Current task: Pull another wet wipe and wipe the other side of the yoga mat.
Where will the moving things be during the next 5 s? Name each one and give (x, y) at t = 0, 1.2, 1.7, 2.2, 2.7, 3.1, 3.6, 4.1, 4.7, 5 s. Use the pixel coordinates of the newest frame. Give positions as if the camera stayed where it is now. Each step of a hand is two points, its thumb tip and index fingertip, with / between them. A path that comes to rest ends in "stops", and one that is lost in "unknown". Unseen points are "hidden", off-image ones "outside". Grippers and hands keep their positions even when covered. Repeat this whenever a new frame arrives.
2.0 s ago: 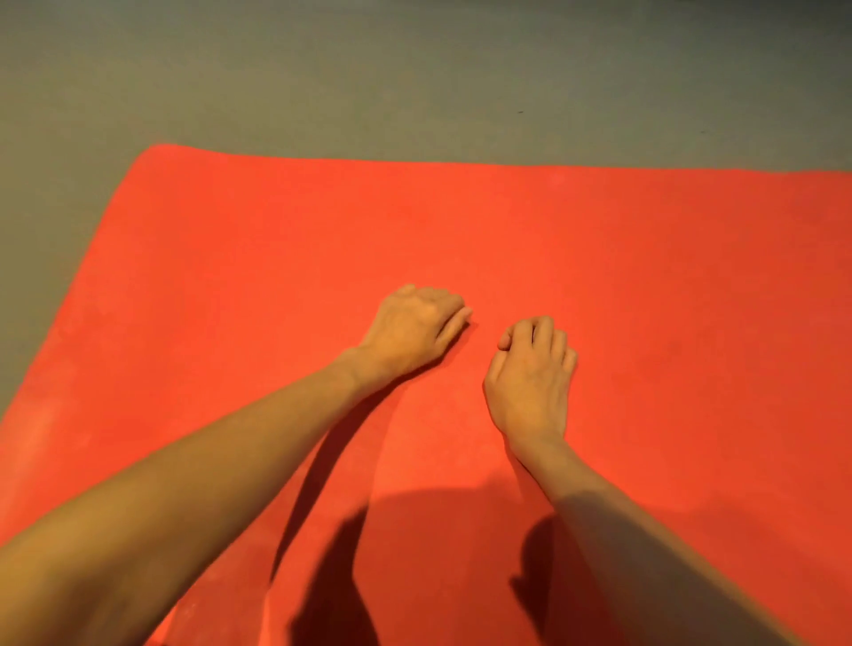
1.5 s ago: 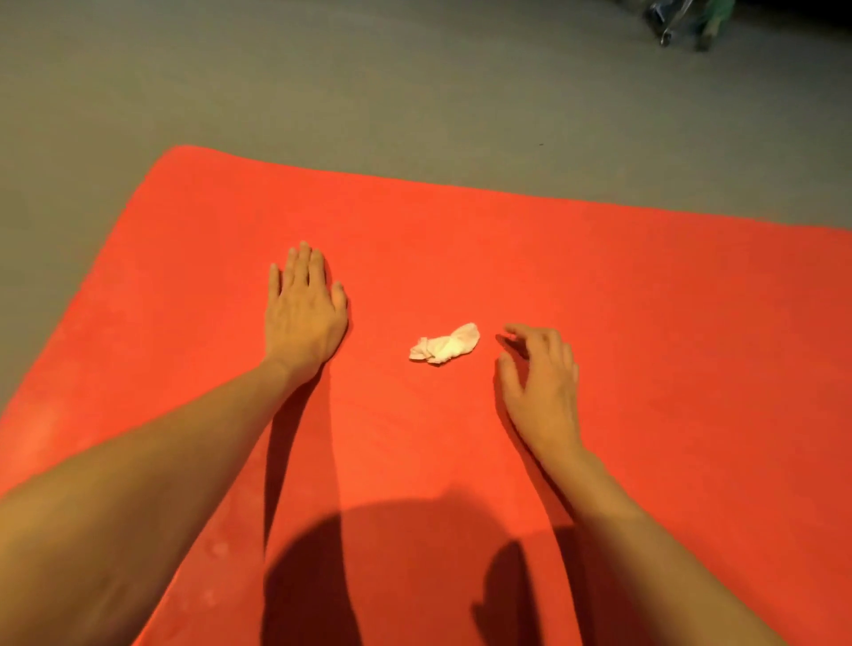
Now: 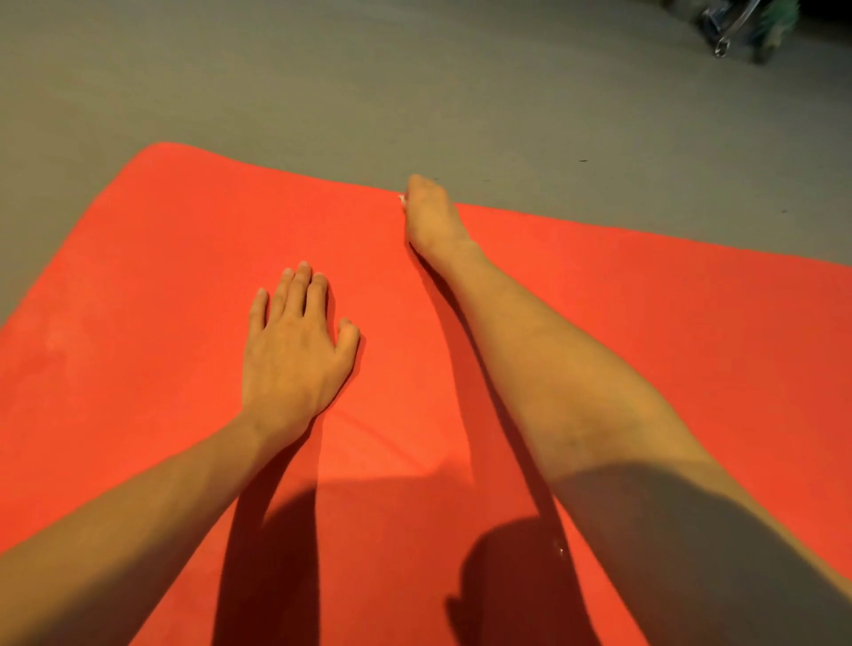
crumpled white wet wipe: (403, 201) (363, 308) (613, 234) (445, 286) (518, 314) (468, 400) (529, 385) (552, 434) (603, 405) (386, 634)
left hand: (342, 321)/(314, 279) (334, 312)/(320, 282) (334, 312)/(324, 284) (327, 309)/(325, 283) (361, 439)/(361, 380) (372, 468)/(370, 394) (366, 468)/(363, 388) (364, 448)/(365, 386) stops
right hand: (411, 195)/(412, 196) (369, 304)/(383, 315) (623, 229)/(632, 240) (451, 294)/(463, 300) (528, 317)/(533, 323) (477, 410)/(486, 408) (536, 397)/(552, 398) (566, 459)/(561, 446) (609, 405)/(631, 408) outside/(396, 626)

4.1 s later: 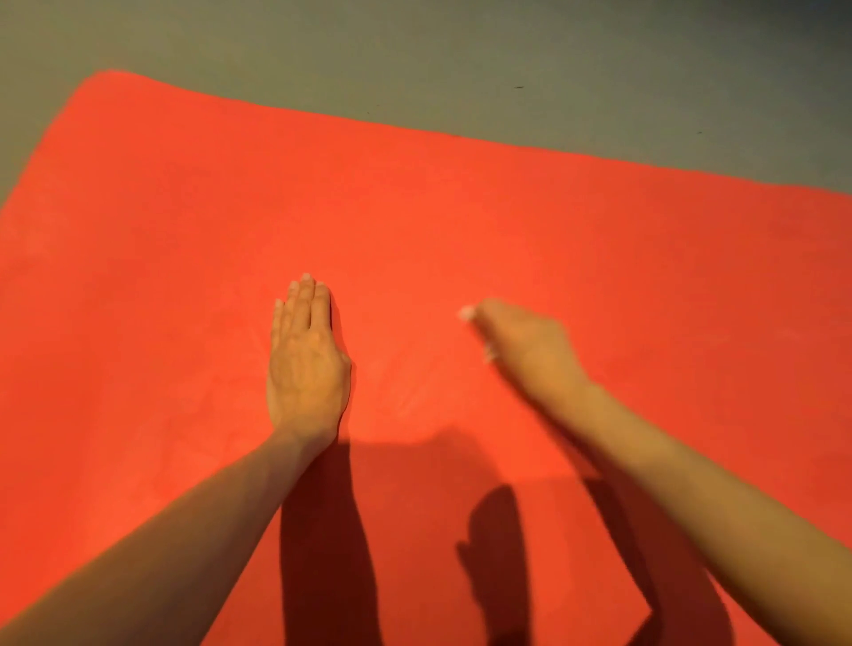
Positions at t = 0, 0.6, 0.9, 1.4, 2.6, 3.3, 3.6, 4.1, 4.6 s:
crumpled white wet wipe: (469, 314) (513, 292) (335, 457) (349, 492) (518, 354) (461, 319) (321, 545) (391, 438) (505, 458)
left hand: (315, 333)/(313, 283) (316, 337)/(315, 284) (318, 333)/(316, 282) (318, 337)/(316, 280) (320, 324)/(319, 283) (319, 328)/(320, 281) (321, 328)/(321, 283) (313, 330)/(328, 288) (407, 564)/(396, 545)
right hand: (476, 329)/(474, 322) (514, 289)/(532, 291) (356, 463)/(342, 451) (376, 473)/(363, 465) (519, 372)/(535, 362) (469, 324)/(478, 327) (346, 516)/(338, 512) (409, 440)/(411, 442) (521, 464)/(519, 445)

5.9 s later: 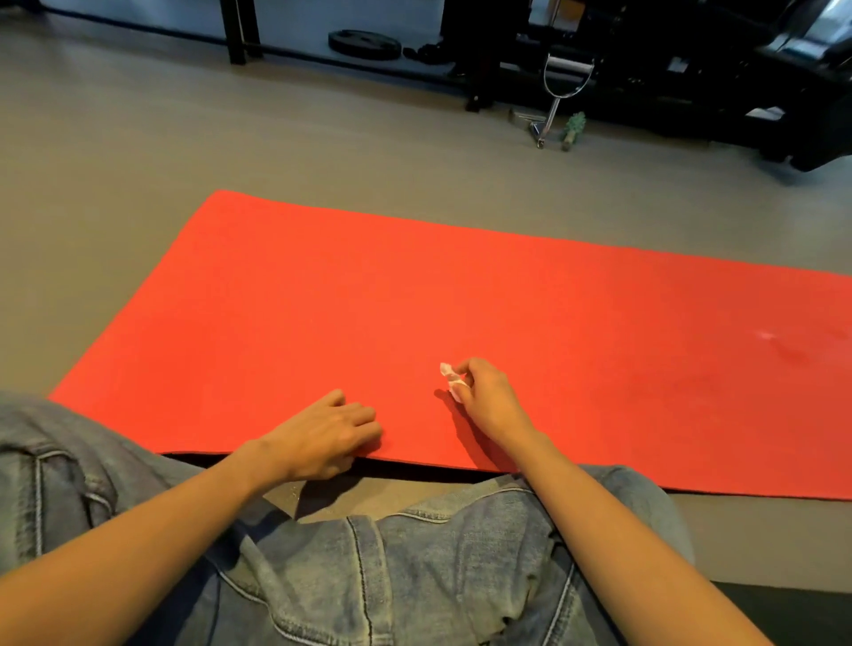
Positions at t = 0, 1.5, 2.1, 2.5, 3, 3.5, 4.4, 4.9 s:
crumpled white wet wipe: (451, 378) (360, 362) (386, 382) (419, 377) (402, 433) (426, 460) (462, 420) (436, 409)
red yoga mat: (532, 346) (464, 333) (464, 333) (464, 333) (464, 333) (464, 333) (516, 341) (491, 343)
left hand: (337, 476)/(359, 456) (340, 476)/(337, 378) (335, 475)/(334, 378) (336, 476)/(335, 377) (337, 476)/(335, 377) (337, 478)/(338, 376) (397, 456)/(408, 447) (285, 443)/(311, 411)
right hand: (457, 383)/(455, 374) (368, 365)/(373, 370) (397, 384)/(398, 389) (426, 379)/(432, 387) (409, 436)/(414, 438) (435, 456)/(430, 460) (460, 412)/(470, 422) (440, 404)/(447, 415)

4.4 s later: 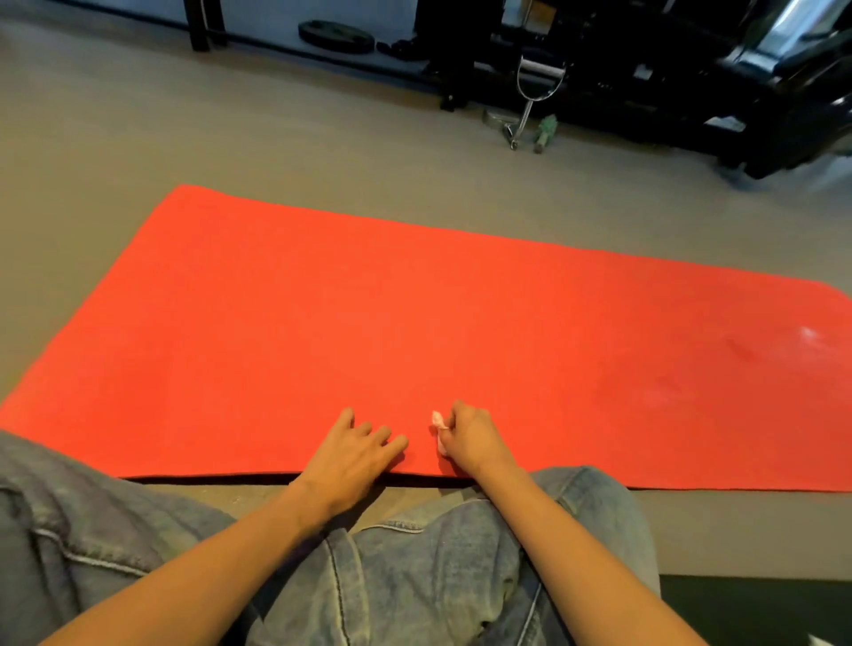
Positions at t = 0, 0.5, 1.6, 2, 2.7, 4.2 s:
crumpled white wet wipe: (439, 428) (413, 418) (358, 458) (282, 463) (356, 410) (324, 362)
red yoga mat: (493, 346) (469, 348) stops
left hand: (374, 467)/(385, 457) (255, 458)/(283, 423) (249, 455)/(252, 422) (250, 451)/(252, 422) (253, 477)/(264, 408) (263, 447)/(261, 423)
right hand: (437, 419)/(448, 429) (417, 413)/(425, 423) (378, 457)/(381, 446) (288, 456)/(296, 452) (363, 408)/(365, 408) (327, 355)/(335, 358)

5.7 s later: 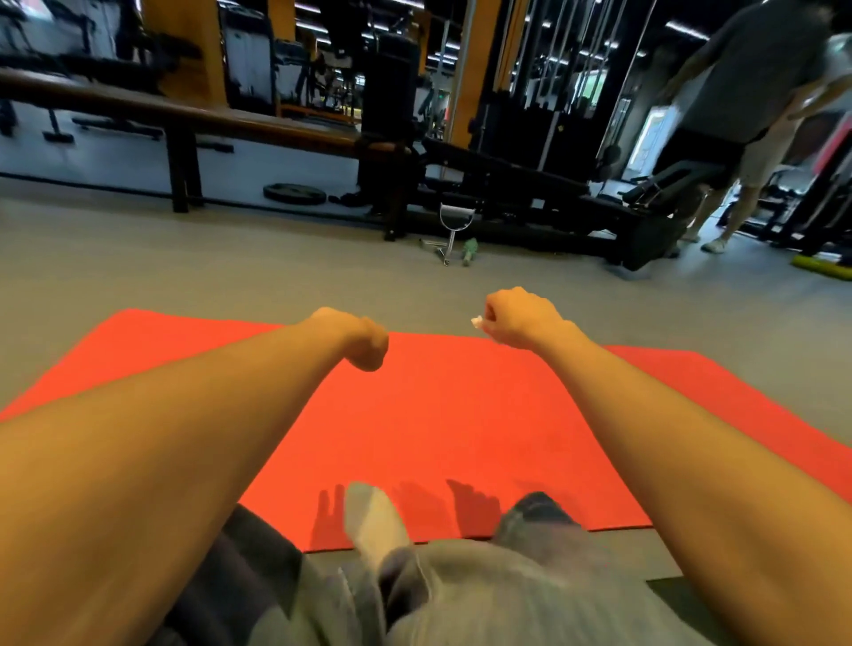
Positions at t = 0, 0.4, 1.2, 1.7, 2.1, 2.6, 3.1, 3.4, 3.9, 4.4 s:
crumpled white wet wipe: (478, 322) (480, 326) (440, 360) (399, 373) (376, 379) (356, 421) (345, 467) (348, 411) (325, 447) (329, 419)
red yoga mat: (446, 420) (446, 420) (446, 420) (446, 420) (446, 420) (446, 420) (446, 420) (446, 420) (446, 420) (396, 418)
right hand: (477, 318)/(499, 329) (479, 321)/(502, 335) (440, 357)/(454, 369) (401, 372)/(409, 372) (378, 377)/(384, 379) (359, 423)/(366, 425) (348, 467)/(354, 464) (352, 412)/(357, 415) (332, 450)/(332, 445) (330, 418)/(339, 421)

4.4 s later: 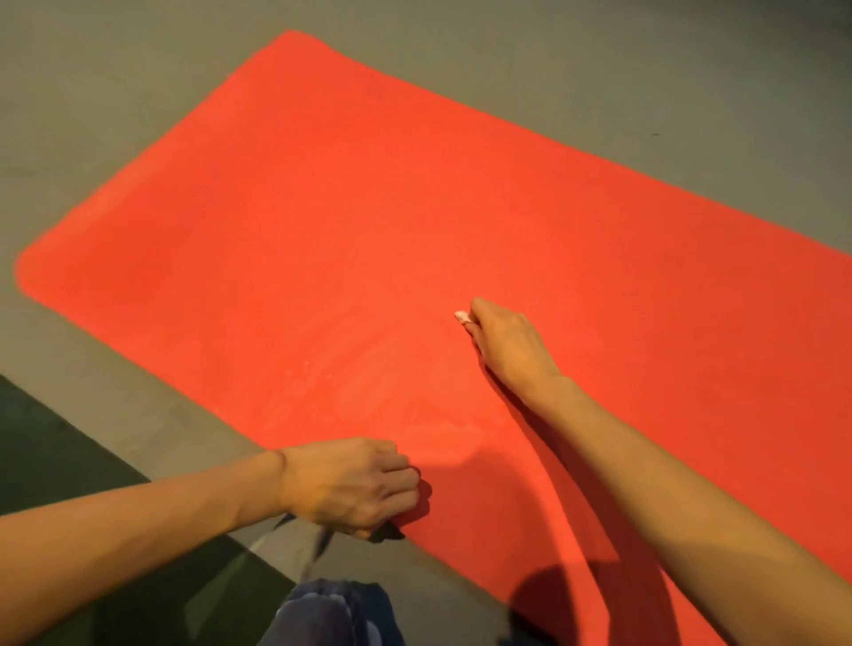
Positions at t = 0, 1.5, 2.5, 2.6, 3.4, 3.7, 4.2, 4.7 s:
crumpled white wet wipe: (463, 317) (304, 392) (525, 211) (573, 206) (521, 161) (670, 208) (609, 187) hidden
red yoga mat: (572, 353) (513, 364) stops
left hand: (392, 516)/(391, 501) (292, 317)/(289, 327) (402, 255)/(411, 240) (418, 245)/(425, 228) (441, 209)/(443, 185) stops
right hand: (465, 316)/(477, 326) (307, 386)/(321, 393) (530, 204)/(542, 207) (580, 200)/(591, 205) (527, 159)/(531, 166) (683, 206)/(683, 214) (626, 190)/(625, 197) (453, 232)/(449, 231)

